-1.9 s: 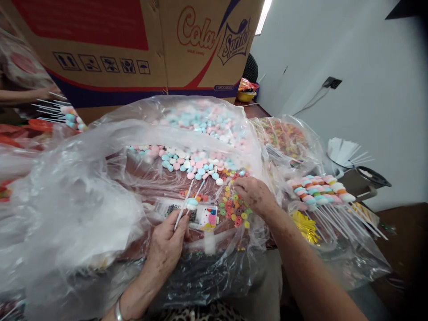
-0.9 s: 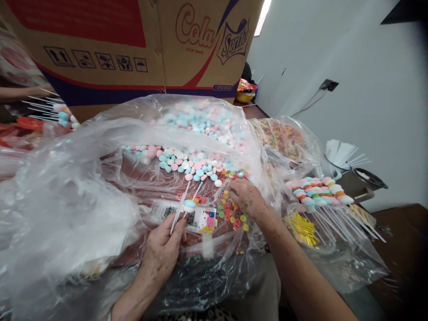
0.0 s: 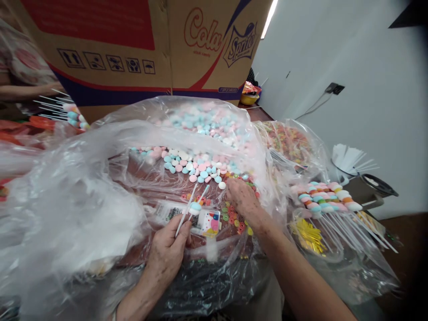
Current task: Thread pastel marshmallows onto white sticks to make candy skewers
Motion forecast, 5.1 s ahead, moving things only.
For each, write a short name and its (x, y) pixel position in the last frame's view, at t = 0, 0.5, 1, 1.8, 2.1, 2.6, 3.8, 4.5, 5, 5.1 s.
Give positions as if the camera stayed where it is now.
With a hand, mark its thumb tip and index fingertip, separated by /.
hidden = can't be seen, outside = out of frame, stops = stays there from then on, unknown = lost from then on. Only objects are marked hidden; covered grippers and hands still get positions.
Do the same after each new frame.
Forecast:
thin white stick: (188, 208) (195, 209) (197, 211) (193, 208) (190, 208) (190, 206) (190, 206) (182, 205) stops
thin white stick: (181, 223) (188, 226) (190, 225) (184, 224) (181, 222) (180, 219) (179, 221) (170, 218) stops
yellow gummy ring: hidden (217, 189) (213, 191) (205, 202) (203, 202) (202, 201) (202, 201) (196, 198) stops
right hand: (232, 189)/(228, 191) (217, 190)/(216, 187) (215, 195)/(213, 191) (222, 192)/(216, 179) (241, 195)/(238, 201) (231, 197)/(230, 201) (233, 197)/(230, 200) (212, 192)/(208, 197) (232, 190)/(226, 193) (249, 188)/(244, 192)

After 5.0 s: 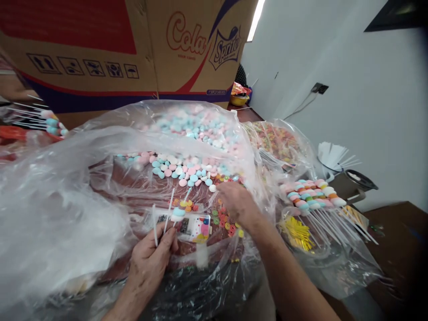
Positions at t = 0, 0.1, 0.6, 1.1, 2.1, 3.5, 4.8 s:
thin white stick: (169, 210) (170, 210) (167, 212) (161, 212) (170, 212) (174, 213) (178, 217)
thin white stick: (155, 226) (156, 225) (148, 226) (142, 232) (154, 229) (162, 228) (170, 232)
left hand: (176, 228)/(176, 236) (177, 228)/(176, 240) (178, 227)/(177, 233) (172, 228)/(174, 234) (176, 229)/(175, 247) (176, 230)/(178, 243) (178, 230)/(181, 243)
right hand: (221, 193)/(215, 196) (237, 190)/(232, 194) (239, 199)/(234, 202) (244, 192)/(239, 195) (239, 195)/(234, 196) (211, 181)/(209, 179) (200, 185)/(198, 178)

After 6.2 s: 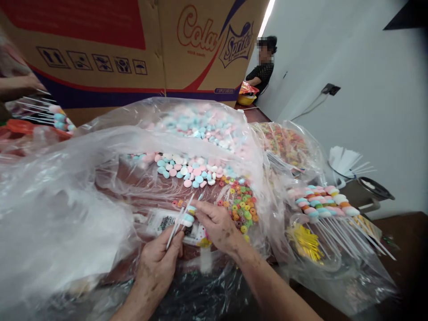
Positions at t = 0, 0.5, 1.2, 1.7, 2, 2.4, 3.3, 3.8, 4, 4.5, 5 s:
white stick with blue-white marshmallow: (187, 220) (184, 218) (186, 219) (193, 222) (193, 223) (192, 228) (186, 221) stops
thin white stick: (183, 215) (178, 213) (181, 213) (188, 218) (189, 218) (189, 223) (181, 213) stops
thin white stick: (174, 230) (168, 227) (170, 228) (179, 235) (179, 235) (179, 238) (171, 225) stops
yellow gummy ring: (190, 215) (188, 212) (190, 212) (197, 215) (197, 216) (196, 223) (189, 215) stops
blue and white marshmallow: (192, 210) (192, 206) (195, 205) (201, 210) (202, 209) (200, 218) (193, 208) stops
orange-red gummy ring: hidden hidden hidden (212, 194) (208, 198) (202, 213) (198, 201) stops
blue and white marshmallow: hidden hidden hidden hidden hidden hidden hidden hidden hidden (221, 184) (215, 194)
left hand: (182, 234)/(185, 243) (181, 230)/(179, 249) (182, 232)/(179, 252) (185, 235)/(185, 251) (185, 236)/(186, 250) (186, 236)/(185, 252) (181, 232)/(182, 249) stops
right hand: (196, 211)/(183, 202) (230, 195)/(227, 199) (223, 205)/(217, 212) (211, 195)/(211, 193) (209, 201)/(206, 197) (202, 219)/(196, 217) (221, 192)/(214, 198) (212, 189)/(207, 188) (219, 186)/(213, 183) (224, 186)/(217, 185) (217, 195)/(211, 195)

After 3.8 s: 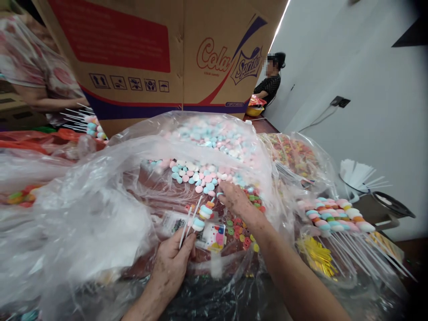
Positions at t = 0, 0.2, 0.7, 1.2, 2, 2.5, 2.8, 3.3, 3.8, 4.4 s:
thin white stick: (185, 228) (184, 228) (184, 228) (184, 228) (185, 229) (188, 234) stops
blue and white marshmallow: hidden hidden (231, 191) (225, 201) (223, 201) (225, 196) (222, 198) (221, 197) (218, 199) (213, 205)
right hand: (222, 195)/(217, 195) (229, 193)/(223, 189) (234, 193)/(227, 192) (226, 202)/(221, 201) (226, 201)/(221, 204) (224, 197)/(224, 195) (223, 198)/(224, 194) (221, 199)/(219, 189) (220, 201)/(215, 192) (218, 209)/(209, 199)

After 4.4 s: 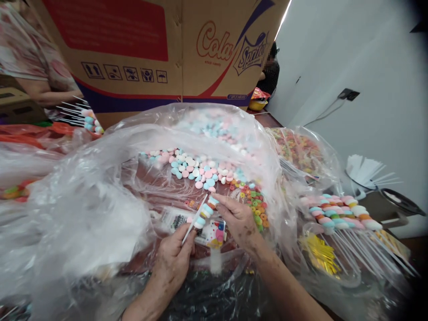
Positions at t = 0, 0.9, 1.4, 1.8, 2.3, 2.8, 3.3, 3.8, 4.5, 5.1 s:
white stick with blue-white marshmallow: (199, 222) (196, 220) (268, 208) (333, 222) hidden hidden hidden hidden hidden hidden
thin white stick: (197, 217) (188, 212) (190, 211) (191, 211) (193, 210) (194, 209) (195, 212) stops
thin white stick: (189, 232) (177, 219) (179, 216) (180, 213) (182, 210) (185, 211) (184, 210) (187, 211) stops
yellow gummy ring: (203, 217) (199, 214) (271, 201) hidden hidden hidden hidden hidden hidden hidden
blue and white marshmallow: (207, 211) (203, 208) (274, 194) hidden hidden hidden hidden hidden hidden hidden
orange-red gummy ring: (211, 206) (206, 202) (278, 187) hidden hidden hidden hidden hidden hidden hidden
blue and white marshmallow: (213, 202) (209, 195) (281, 179) hidden hidden hidden hidden hidden hidden hidden
right hand: (218, 206)/(209, 195) (207, 217)/(209, 187) (275, 200)/(267, 183) (344, 211)/(335, 208) (242, 197)/(232, 198) (213, 191)/(203, 188) (237, 193)/(230, 193) (232, 198)/(225, 192) (232, 195)/(228, 199) (236, 192)/(230, 189)

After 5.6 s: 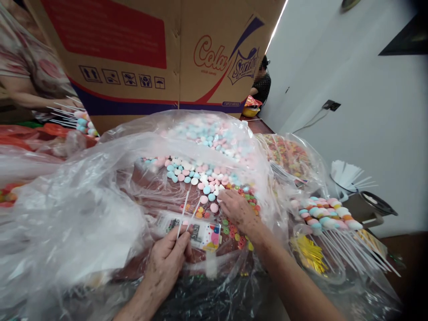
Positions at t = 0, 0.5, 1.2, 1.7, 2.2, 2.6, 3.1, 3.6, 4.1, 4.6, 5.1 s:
thin white stick: (193, 216) (193, 217) (192, 221) (199, 225) (199, 224) (200, 222) (198, 222) (190, 225) (193, 221) stops
thin white stick: (183, 215) (184, 214) (184, 216) (194, 223) (197, 220) (197, 221) (192, 222) (187, 215) (186, 216) stops
pink and blue marshmallow: hidden hidden (220, 201) (222, 198) (218, 199) (216, 201) (208, 204) (191, 224) (194, 221) stops
left hand: (190, 232)/(194, 239) (190, 232)/(193, 242) (189, 233)/(194, 239) (194, 237)/(198, 240) (193, 236)/(199, 234) (193, 235)/(198, 236) (193, 234)/(195, 243) (191, 234)/(190, 249) (191, 233)/(191, 246) (191, 234)/(191, 248) (191, 233)/(190, 250)
right hand: (223, 201)/(218, 204) (224, 201)/(220, 201) (220, 203)/(219, 204) (222, 201)/(222, 200) (219, 196)/(220, 195) (216, 199)/(213, 194) (211, 205)/(205, 197) (196, 225)/(183, 216) (244, 228)/(237, 225) (235, 207)/(228, 208) (228, 227)/(221, 227)

